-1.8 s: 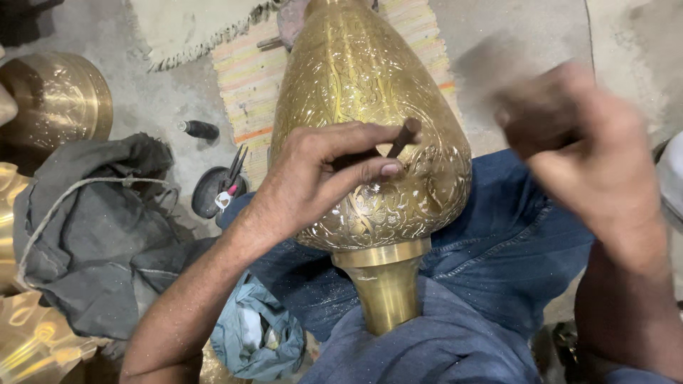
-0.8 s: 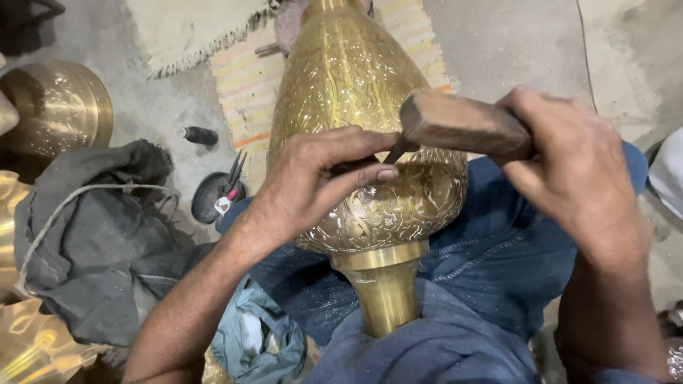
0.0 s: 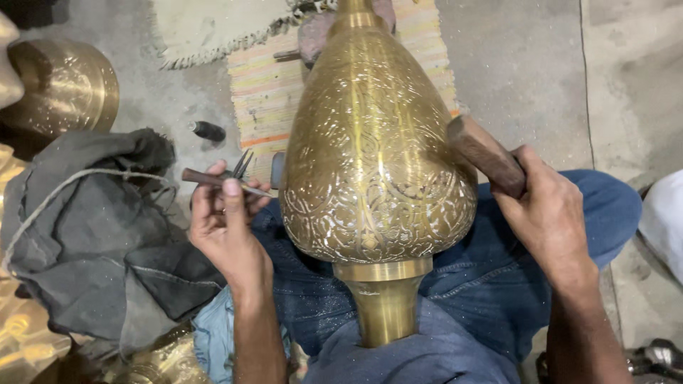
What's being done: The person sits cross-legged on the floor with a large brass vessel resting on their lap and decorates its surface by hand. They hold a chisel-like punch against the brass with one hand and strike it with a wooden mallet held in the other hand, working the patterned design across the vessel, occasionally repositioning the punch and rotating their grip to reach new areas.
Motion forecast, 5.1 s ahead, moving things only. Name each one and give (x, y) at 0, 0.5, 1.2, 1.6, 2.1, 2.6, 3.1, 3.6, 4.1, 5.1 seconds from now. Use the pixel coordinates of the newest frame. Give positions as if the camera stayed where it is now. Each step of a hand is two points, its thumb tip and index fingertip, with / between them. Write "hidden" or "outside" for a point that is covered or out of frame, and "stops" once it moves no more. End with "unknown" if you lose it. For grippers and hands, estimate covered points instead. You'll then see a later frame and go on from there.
large engraved brass vase: (376, 171) (378, 170) (375, 176) (374, 174) (370, 175) (367, 176) (369, 194) (379, 211) stops
metal engraving punch: (226, 183) (305, 151) (239, 153) (246, 168) (319, 209) (336, 231) (328, 240) (380, 234) hidden hidden
wooden mallet stick: (502, 169) (497, 157) (494, 176) (498, 162) (520, 172) (502, 173) (506, 199) (510, 192) (504, 240) (519, 229)
left hand: (232, 181)/(223, 162) (324, 164)/(312, 133) (247, 150)/(242, 135) (241, 153)/(238, 141) (333, 212)/(317, 191) (353, 235)/(326, 215) (342, 240)/(320, 220) (398, 234)/(389, 226) (385, 241)/(378, 232) (380, 240)/(381, 233)
right hand: (497, 182)/(515, 161) (498, 178)/(512, 143) (481, 143)/(466, 156) (472, 142)/(470, 160) (508, 184)/(530, 161) (495, 184)/(507, 159) (496, 213)/(505, 180) (487, 183)/(489, 164) (486, 217)/(480, 206) (529, 206)/(524, 216)

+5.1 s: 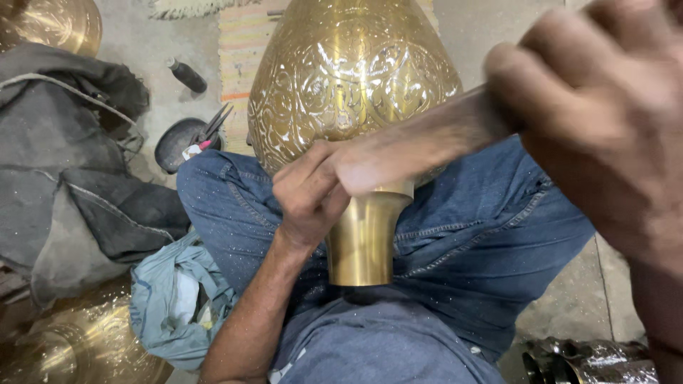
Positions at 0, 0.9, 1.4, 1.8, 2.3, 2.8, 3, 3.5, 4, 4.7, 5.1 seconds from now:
wooden mallet stick: (507, 109) (491, 90) (499, 91) (520, 84) (490, 96) (500, 97) (543, 88) (519, 81) (498, 88) (539, 82) (507, 80)
right hand: (518, 85)/(513, 80) (502, 55)/(509, 53) (507, 71)/(523, 63) (518, 68)/(519, 53) (493, 74)/(500, 61) (522, 81)/(517, 68) (529, 85)/(522, 70) (515, 65)/(523, 46) (513, 74)/(517, 65) (497, 97)/(519, 53) (503, 63)/(515, 49)

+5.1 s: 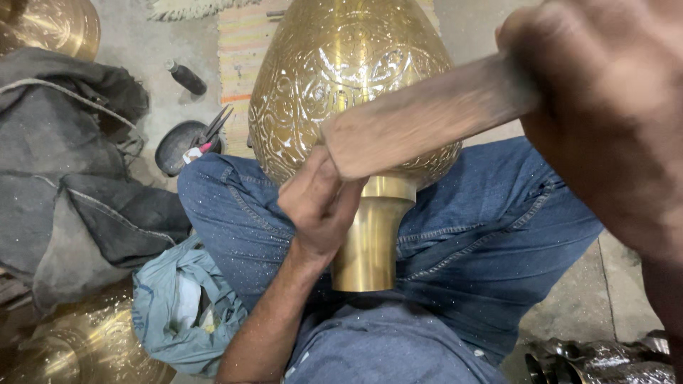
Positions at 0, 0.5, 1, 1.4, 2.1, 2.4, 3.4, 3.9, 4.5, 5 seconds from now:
metal engraving punch: hidden hidden hidden (340, 139) (364, 150) (350, 144) hidden hidden (191, 162) (274, 149)
wooden mallet stick: (512, 85) (507, 82) (534, 75) (541, 81) (564, 56) (571, 52) (490, 93) (493, 93) (488, 77) (477, 82)
left hand: (365, 164)/(349, 141) (364, 158)/(355, 142) (366, 164)/(359, 144) (362, 150)/(356, 126) (367, 157)/(358, 133) (364, 150)/(356, 131) (340, 163)/(332, 160) (309, 149)/(294, 134) (203, 155)/(180, 137) (288, 145)/(266, 121)
right hand: (508, 68)/(521, 54) (513, 79)/(520, 60) (518, 75)/(520, 70) (519, 77)/(530, 68) (494, 49)/(503, 35) (522, 70)/(528, 62) (491, 75)/(518, 66) (481, 67)/(520, 66) (446, 109)/(465, 74) (446, 111)/(457, 98)

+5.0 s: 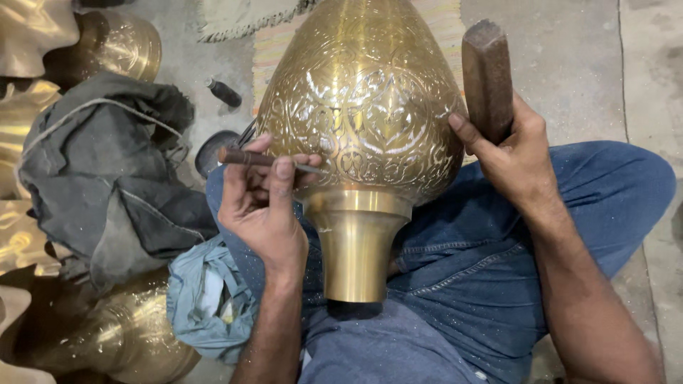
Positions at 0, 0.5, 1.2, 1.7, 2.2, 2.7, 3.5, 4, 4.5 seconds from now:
metal engraving punch: (272, 162) (285, 167) (292, 159) (280, 161) (282, 151) (329, 148) (220, 115) (384, 145) (387, 165)
wooden mallet stick: (489, 94) (501, 85) (514, 92) (488, 88) (477, 92) (478, 90) (460, 76) (483, 120) (530, 128)
left hand: (284, 158)/(267, 136) (297, 167)/(282, 142) (307, 162)/(292, 136) (294, 160)/(278, 136) (297, 150)/(280, 125) (352, 144)/(343, 135) (204, 86)/(197, 73) (386, 164)/(387, 135) (374, 175)/(382, 148)
right hand: (455, 123)/(469, 109) (463, 114)/(482, 104) (476, 110)/(493, 110) (456, 118)/(470, 96) (449, 124)/(463, 87) (458, 113)/(478, 92) (425, 106)/(457, 78) (476, 116)/(481, 93) (536, 113)/(527, 92)

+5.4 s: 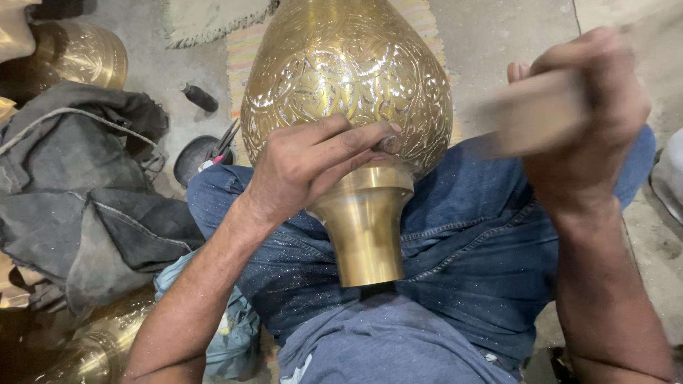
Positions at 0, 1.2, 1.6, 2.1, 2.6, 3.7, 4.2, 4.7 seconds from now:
metal engraving punch: (388, 144) (388, 140) (395, 140) (388, 144) (387, 140) (404, 135) (385, 131) (387, 131)
wooden mallet stick: (560, 101) (527, 99) (611, 84) (566, 79) (604, 82) (608, 75) (550, 79) (600, 47)
left hand: (371, 161)/(385, 127) (379, 158)/(388, 122) (378, 160)/(391, 122) (377, 162)/(380, 128) (377, 159)/(382, 124) (382, 155)/(398, 121) (380, 153)/(377, 120) (380, 153)/(379, 117)
right hand: (515, 82)/(529, 66) (519, 79)/(534, 63) (521, 91)/(531, 76) (519, 82)/(543, 71) (504, 78)/(523, 61) (514, 85)/(550, 60) (516, 76)/(554, 48) (515, 73)/(540, 53)

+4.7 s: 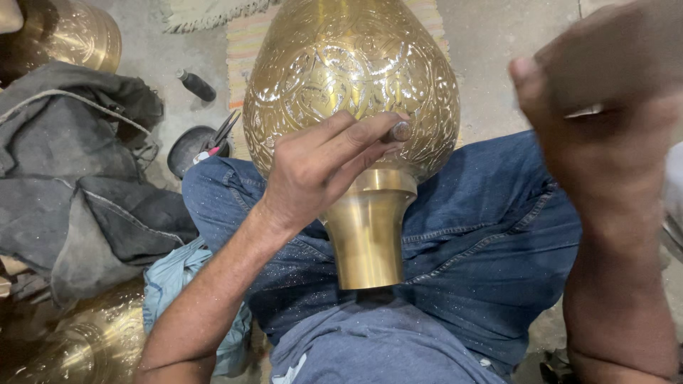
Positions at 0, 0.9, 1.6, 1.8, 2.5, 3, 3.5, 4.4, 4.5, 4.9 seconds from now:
metal engraving punch: (396, 132) (403, 134) (394, 131) (390, 132) (386, 133) (395, 131) (390, 125) (381, 114) (392, 129) (386, 129)
wooden mallet stick: (619, 59) (556, 101) (564, 90) (632, 81) (542, 95) (549, 96) (523, 99) (629, 64) (643, 81) (542, 94)
left hand: (387, 154)/(389, 117) (389, 154)/(401, 115) (383, 152)/(381, 116) (385, 150)/(382, 116) stops
right hand: (530, 79)/(557, 61) (529, 98)/(548, 81) (538, 82)/(570, 74) (557, 91)/(563, 81) (536, 109)/(552, 93) (547, 104)/(556, 75) (543, 82)/(556, 71) (525, 80)/(553, 59) (541, 90)/(559, 70) (554, 91)/(557, 77)

